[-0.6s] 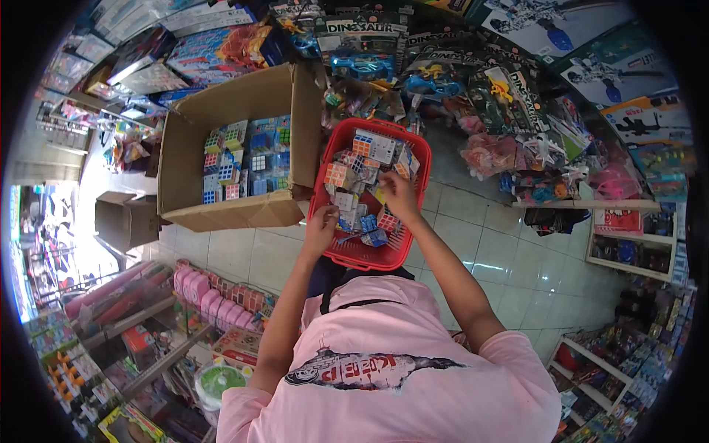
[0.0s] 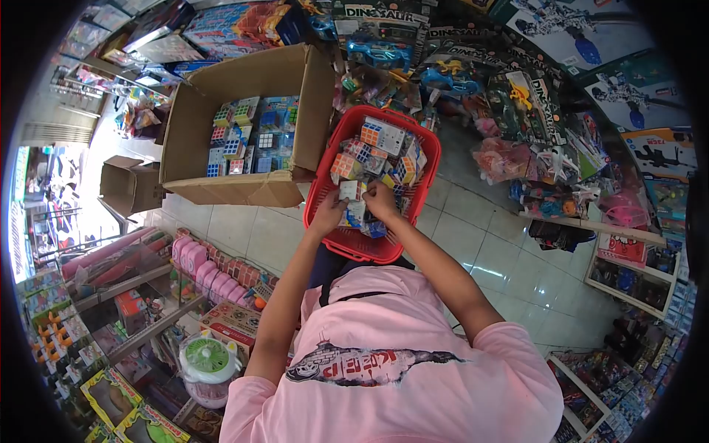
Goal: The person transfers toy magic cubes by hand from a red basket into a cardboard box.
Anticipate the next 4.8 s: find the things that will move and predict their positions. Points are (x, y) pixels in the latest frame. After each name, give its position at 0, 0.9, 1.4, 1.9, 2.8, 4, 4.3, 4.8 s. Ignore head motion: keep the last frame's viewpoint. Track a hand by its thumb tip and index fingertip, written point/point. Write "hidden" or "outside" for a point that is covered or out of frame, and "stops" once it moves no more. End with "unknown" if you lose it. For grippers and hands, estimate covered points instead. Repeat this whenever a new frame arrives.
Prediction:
yellow-faced magic cube in blister pack: (351, 195) (330, 208) hidden hidden hidden hidden hidden hidden
blue-faced magic cube in blister pack: (409, 164) (408, 163) (338, 213) (312, 224) (201, 218) (160, 151) (167, 137) (186, 115)
orange-faced magic cube in grey pack: (382, 135) (382, 135) (382, 135) (382, 135) (269, 175) (240, 154) stops
left hand: (347, 201)/(340, 191) (331, 214)/(328, 202) (315, 216)/(322, 202) (302, 236)/(308, 222) (188, 237)/(201, 220) (150, 161)/(162, 152) (158, 143)/(170, 136) (180, 120)/(193, 119)
right hand: (362, 195)/(366, 190) (417, 167)/(428, 158) (350, 194)/(354, 196) (385, 149)/(390, 150) (303, 141)/(303, 146) (270, 142)/(272, 142) (270, 148)/(281, 143) (181, 123)/(193, 112)

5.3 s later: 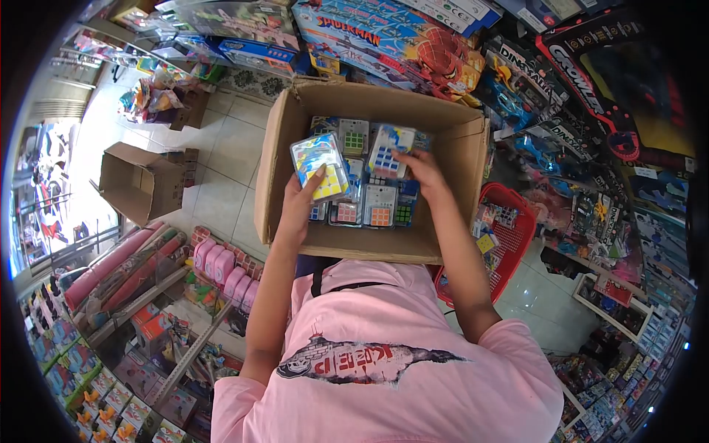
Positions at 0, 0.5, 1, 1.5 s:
yellow-faced magic cube in blister pack: (319, 166) (316, 166) (364, 140) (383, 144)
blue-faced magic cube in blister pack: (390, 151) (381, 183) stops
left hand: (321, 171)/(322, 166) (318, 170)/(318, 165) (366, 149)/(356, 139) (382, 161)/(377, 151)
right hand: (393, 154)/(393, 153) (385, 190)/(399, 183) (380, 155)/(382, 150) (383, 159)/(390, 161)

